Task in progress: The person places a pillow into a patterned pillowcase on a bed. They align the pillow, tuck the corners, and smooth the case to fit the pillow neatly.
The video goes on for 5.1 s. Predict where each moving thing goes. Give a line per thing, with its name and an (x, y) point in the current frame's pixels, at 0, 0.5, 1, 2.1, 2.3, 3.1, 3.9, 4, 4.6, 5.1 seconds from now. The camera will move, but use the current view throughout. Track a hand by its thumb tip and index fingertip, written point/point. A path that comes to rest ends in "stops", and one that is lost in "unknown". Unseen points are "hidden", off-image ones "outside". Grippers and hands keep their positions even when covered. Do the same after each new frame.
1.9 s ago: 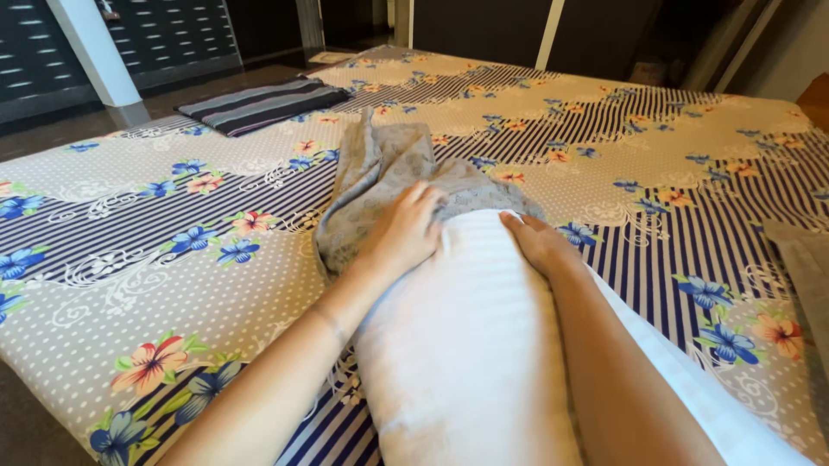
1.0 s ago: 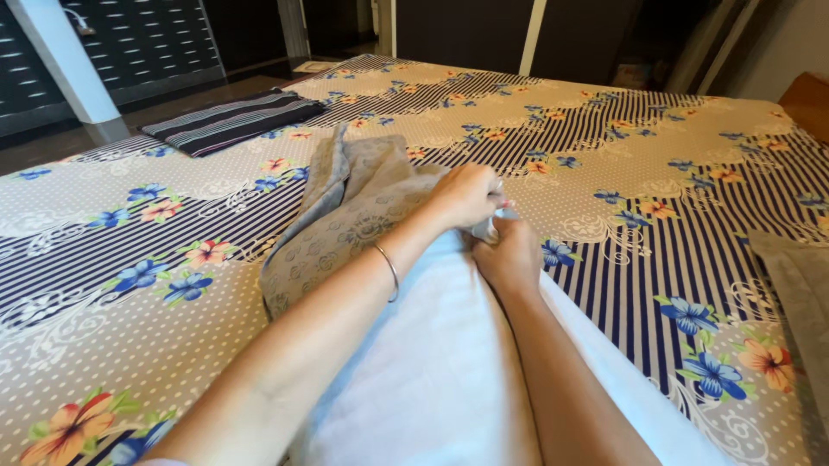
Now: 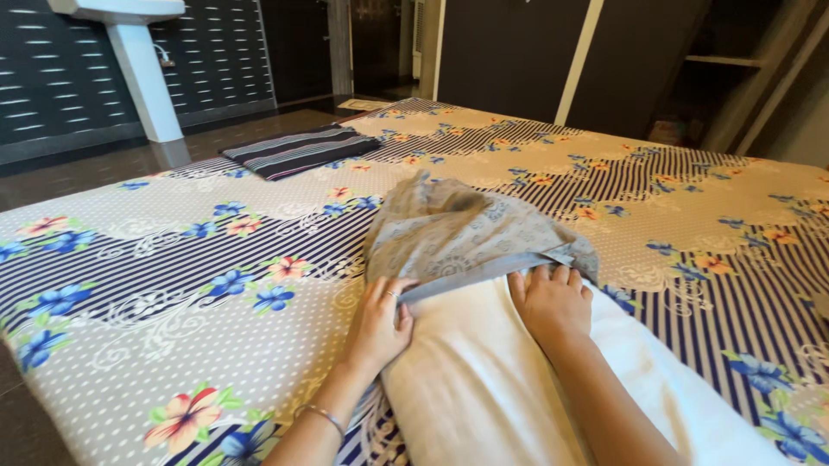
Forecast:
white pillow: (499, 356) (543, 364) (559, 365) (537, 377) (540, 381) (531, 393) (534, 390) (534, 392) (562, 384) (586, 390)
grey patterned pillowcase: (460, 233) (454, 235) (447, 247) (465, 241) (450, 245) (455, 249) (467, 256) (464, 257) (453, 245) (460, 247)
left hand: (409, 303)/(415, 280) (379, 316)/(366, 305) (391, 336)/(396, 333) (498, 298)/(489, 272) (525, 273)/(527, 258) (633, 256)/(610, 261) (512, 326)/(523, 303) (483, 323)/(491, 303) (414, 298)/(407, 318) (435, 331)/(428, 326)
right hand: (512, 276)/(541, 269) (389, 360)/(397, 302) (430, 326)/(431, 322) (559, 292)/(589, 284) (557, 287)/(592, 285) (574, 276)/(584, 266) (559, 308)/(571, 292) (535, 316)/(557, 289) (404, 422)/(431, 325) (421, 376)/(437, 334)

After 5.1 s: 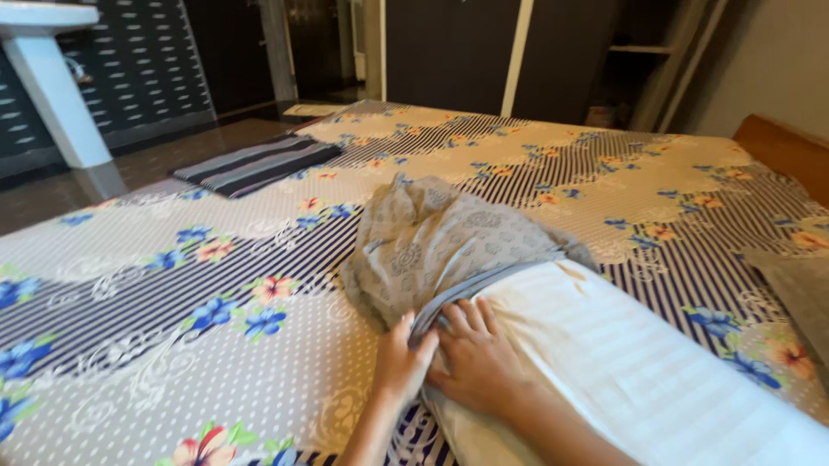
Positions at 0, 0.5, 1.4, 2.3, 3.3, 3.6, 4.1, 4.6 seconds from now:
white pillow: (583, 356) (577, 359) (556, 365) (594, 387) (525, 364) (507, 319) (514, 286) (537, 322)
grey patterned pillowcase: (447, 243) (447, 241) (454, 246) (474, 262) (439, 248) (448, 230) (477, 199) (496, 210)
left hand: (436, 327)/(427, 323) (442, 326)/(427, 333) (436, 329)/(425, 337) (547, 322)/(514, 279) (409, 278)/(405, 295) (411, 242)/(404, 246) (458, 256)/(440, 227) (438, 237)/(446, 241)
right hand: (432, 371)/(439, 330) (638, 265)/(641, 264) (590, 256)/(604, 252) (621, 359)/(637, 323) (575, 274)/(596, 278) (551, 241)/(552, 252) (545, 246)/(563, 228) (599, 347)/(571, 313)

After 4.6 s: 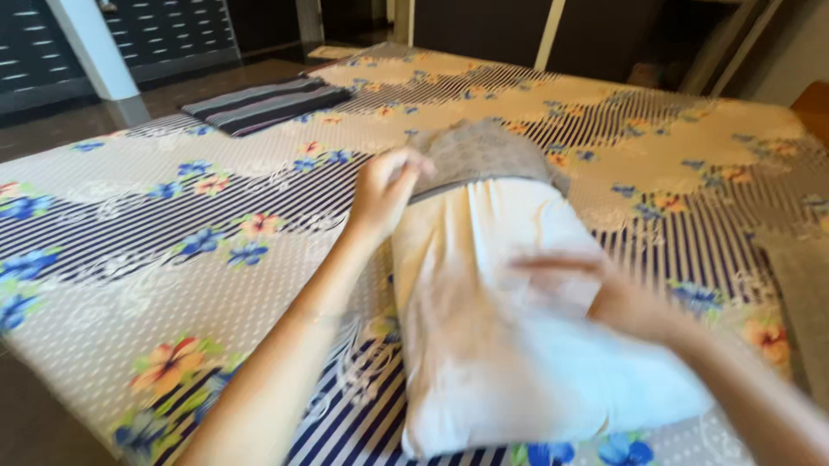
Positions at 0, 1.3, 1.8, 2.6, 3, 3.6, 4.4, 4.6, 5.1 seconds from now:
white pillow: (499, 272) (507, 265) (497, 254) (508, 239) (506, 269) (507, 257) (505, 225) (503, 222) (511, 233)
grey patterned pillowcase: (482, 155) (463, 143) (463, 143) (463, 143) (463, 143) (463, 143) (456, 140) (454, 138) (447, 145)
left hand: (413, 178)/(422, 183) (472, 264)/(448, 229) (384, 265)/(382, 250) (363, 237)/(367, 233) (379, 251)/(376, 248) (380, 242)/(375, 239) (403, 205)/(395, 199) (404, 206)/(397, 209) (396, 244)/(396, 240)
right hand: (554, 301)/(533, 266) (650, 279)/(673, 279) (560, 232)/(590, 218) (416, 249)/(417, 231) (673, 311)/(682, 304) (408, 318)/(403, 283) (398, 237)/(414, 199) (401, 234)/(415, 198) (411, 228)/(416, 216)

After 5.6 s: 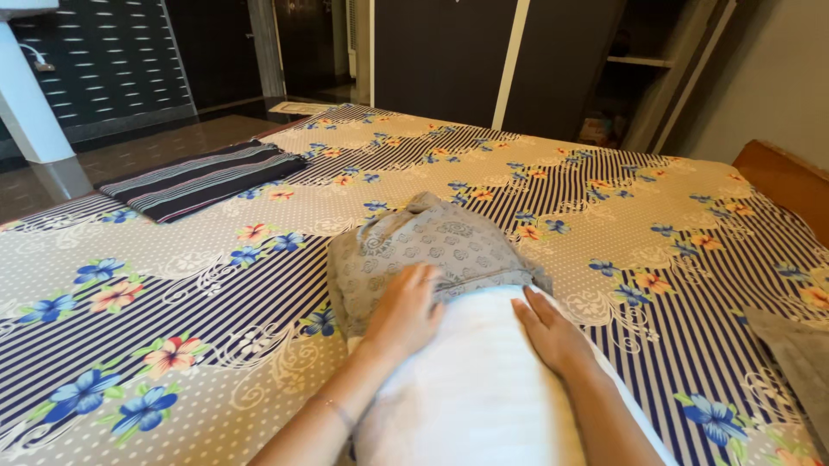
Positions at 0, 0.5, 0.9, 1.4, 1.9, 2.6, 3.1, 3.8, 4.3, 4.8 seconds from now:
white pillow: (479, 362) (488, 386) (479, 401) (474, 407) (490, 445) (487, 397) (504, 398) (519, 417) (497, 408) (489, 399)
grey patterned pillowcase: (427, 252) (425, 249) (429, 251) (443, 269) (434, 302) (424, 260) (411, 262) (413, 299) (430, 304) (434, 275)
left hand: (440, 303)/(439, 278) (524, 264)/(524, 264) (573, 285)/(572, 279) (511, 317)/(514, 307) (399, 343)/(398, 325) (349, 332)/(348, 307) (361, 347)/(359, 341) (357, 398)/(350, 385) (389, 355)/(381, 337) (510, 293)/(510, 288)
right hand: (513, 304)/(526, 285) (529, 299)/(550, 288) (516, 295)/(520, 285) (513, 318)/(521, 318) (428, 422)/(454, 347) (348, 394)/(368, 311) (362, 358)/(382, 304) (376, 400)/(405, 348) (516, 361)/(554, 325) (540, 331)/(550, 309)

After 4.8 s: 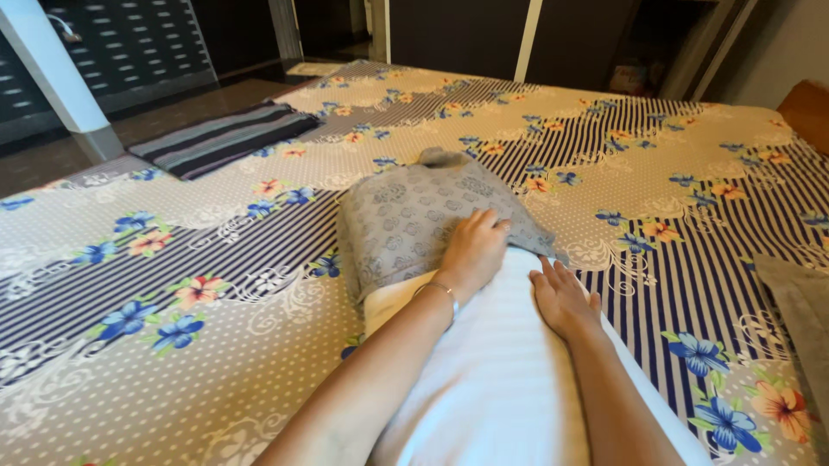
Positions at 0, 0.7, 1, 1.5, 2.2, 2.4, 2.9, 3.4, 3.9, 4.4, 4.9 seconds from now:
white pillow: (486, 337) (484, 347) (492, 362) (502, 351) (505, 349) (495, 345) (514, 321) (504, 337) (496, 352) (492, 357) (493, 349)
grey patterned pillowcase: (427, 217) (431, 221) (437, 222) (451, 211) (438, 223) (436, 222) (422, 226) (433, 227) (437, 228) (421, 224) (442, 219)
left hand: (503, 237)/(504, 233) (577, 251)/(571, 251) (549, 270)/(551, 267) (455, 260)/(468, 248) (351, 309)/(347, 301) (356, 311)/(359, 304) (372, 323)/(377, 316) (380, 316)/(375, 305) (489, 274)/(476, 248) (536, 242)/(537, 238) (574, 237)/(566, 238)
right hand: (533, 273)/(546, 256) (532, 270)/(538, 266) (538, 277)/(545, 274) (474, 323)/(504, 276) (347, 375)/(378, 294) (357, 334)/(374, 289) (401, 289)/(403, 258) (451, 292)/(489, 256) (539, 274)/(571, 269) (537, 275)/(554, 268) (530, 272)/(539, 263)

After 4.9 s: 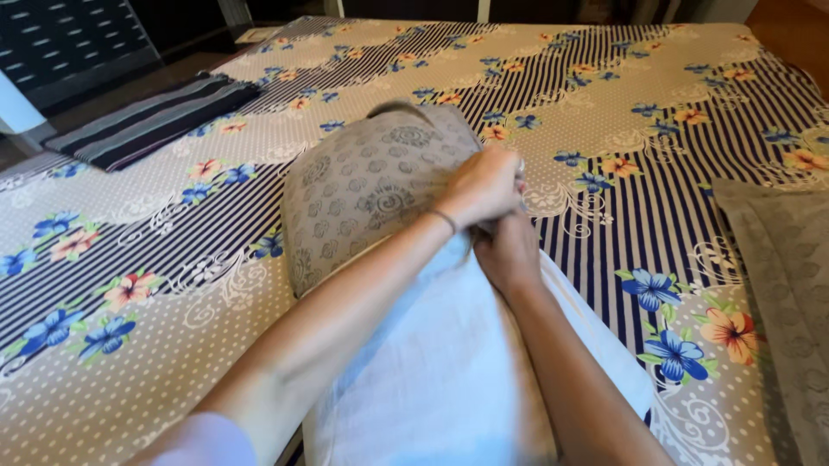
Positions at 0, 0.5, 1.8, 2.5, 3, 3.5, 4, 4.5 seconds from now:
white pillow: (447, 311) (448, 331) (415, 323) (421, 332) (442, 338) (441, 302) (428, 321) (422, 315)
grey patterned pillowcase: (378, 181) (380, 200) (380, 191) (371, 199) (378, 196) (386, 180) (373, 195) (384, 195)
left hand: (517, 184)/(511, 186) (495, 249)/(501, 239) (294, 304)/(299, 285) (314, 327)/(307, 310) (294, 294)/(297, 282) (306, 293)/(305, 287) (298, 312)/(296, 285) (299, 308)/(300, 278)
right hand: (478, 227)/(486, 216) (476, 254)/(483, 249) (313, 325)/(310, 278) (377, 344)/(395, 284) (351, 408)/(368, 338) (583, 235)/(605, 225) (517, 241)/(524, 228) (498, 243)/(508, 230)

